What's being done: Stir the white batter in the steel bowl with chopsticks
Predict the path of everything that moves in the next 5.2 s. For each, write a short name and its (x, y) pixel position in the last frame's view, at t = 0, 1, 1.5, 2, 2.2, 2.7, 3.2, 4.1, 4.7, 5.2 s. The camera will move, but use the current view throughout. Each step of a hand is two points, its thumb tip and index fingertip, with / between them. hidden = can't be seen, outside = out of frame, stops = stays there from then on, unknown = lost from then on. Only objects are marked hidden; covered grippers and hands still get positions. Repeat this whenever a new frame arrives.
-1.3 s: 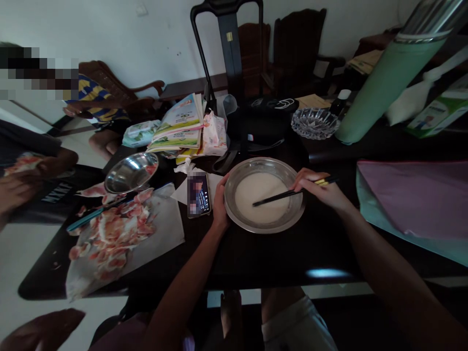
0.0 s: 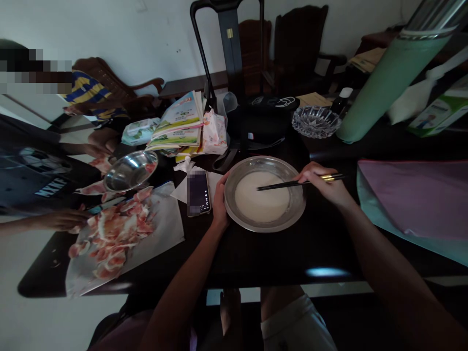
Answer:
pair of black chopsticks with gold bands: (300, 182) (293, 190) (299, 183) (307, 185) (292, 188) (301, 182) (305, 185) (296, 188) (305, 182) (300, 189)
right hand: (304, 174)/(299, 185) (300, 178)/(297, 189) (304, 173)/(300, 185) (311, 168)/(306, 184) (298, 179)/(295, 188) (304, 173)/(299, 183) stops

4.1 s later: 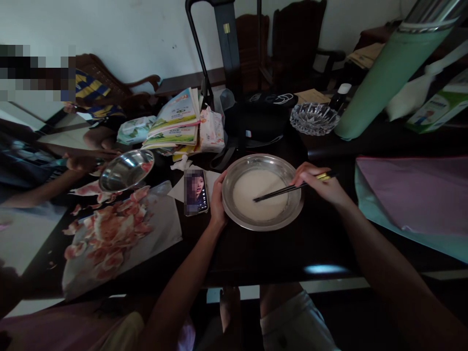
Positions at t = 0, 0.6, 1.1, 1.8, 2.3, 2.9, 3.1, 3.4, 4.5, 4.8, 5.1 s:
pair of black chopsticks with gold bands: (294, 186) (303, 179) (298, 186) (305, 184) (294, 189) (304, 180) (293, 187) (299, 188) (302, 182) (294, 185) (296, 188)

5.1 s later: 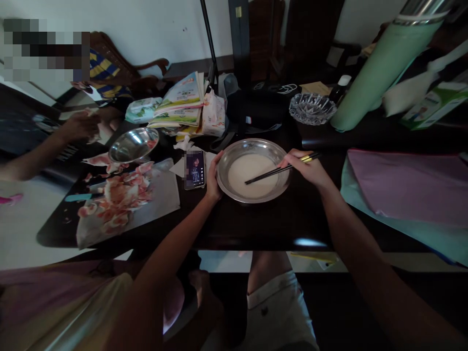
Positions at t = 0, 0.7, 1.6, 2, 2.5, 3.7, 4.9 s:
pair of black chopsticks with gold bands: (282, 169) (290, 166) (293, 163) (295, 164) (282, 169) stops
right hand: (286, 154)/(283, 166) (291, 148)/(286, 162) (295, 146)/(291, 162) (297, 146)/(292, 163) (290, 153)/(287, 167) (287, 155)/(284, 167) (285, 157)/(283, 168)

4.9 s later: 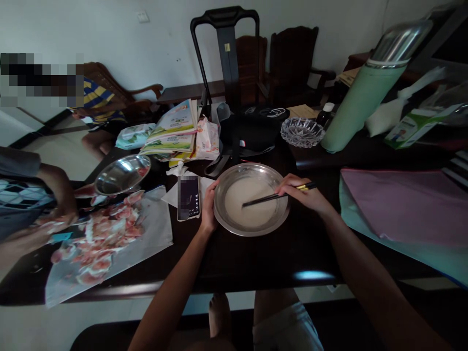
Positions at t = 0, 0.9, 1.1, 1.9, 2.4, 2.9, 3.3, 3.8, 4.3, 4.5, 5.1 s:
pair of black chopsticks with gold bands: (279, 195) (287, 187) (290, 194) (282, 196) (291, 186) (291, 193) (285, 195) (285, 189) (291, 192) (282, 191) (288, 196)
right hand: (285, 185)/(283, 195) (290, 179)/(287, 189) (293, 177)/(290, 191) (290, 180)/(287, 191) (292, 176)/(289, 188) (294, 175)/(292, 190) (290, 179)/(288, 192) (289, 180)/(286, 190) (293, 176)/(291, 190) (288, 181)/(286, 191) (292, 177)/(290, 191)

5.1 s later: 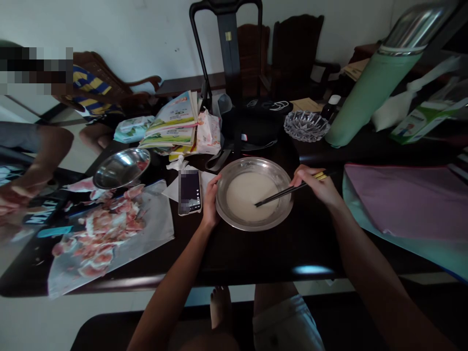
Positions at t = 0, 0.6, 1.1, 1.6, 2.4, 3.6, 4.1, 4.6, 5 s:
pair of black chopsticks with gold bands: (291, 190) (294, 181) (292, 189) (285, 186) (288, 183) (292, 182) (292, 189) (286, 188) (288, 183)

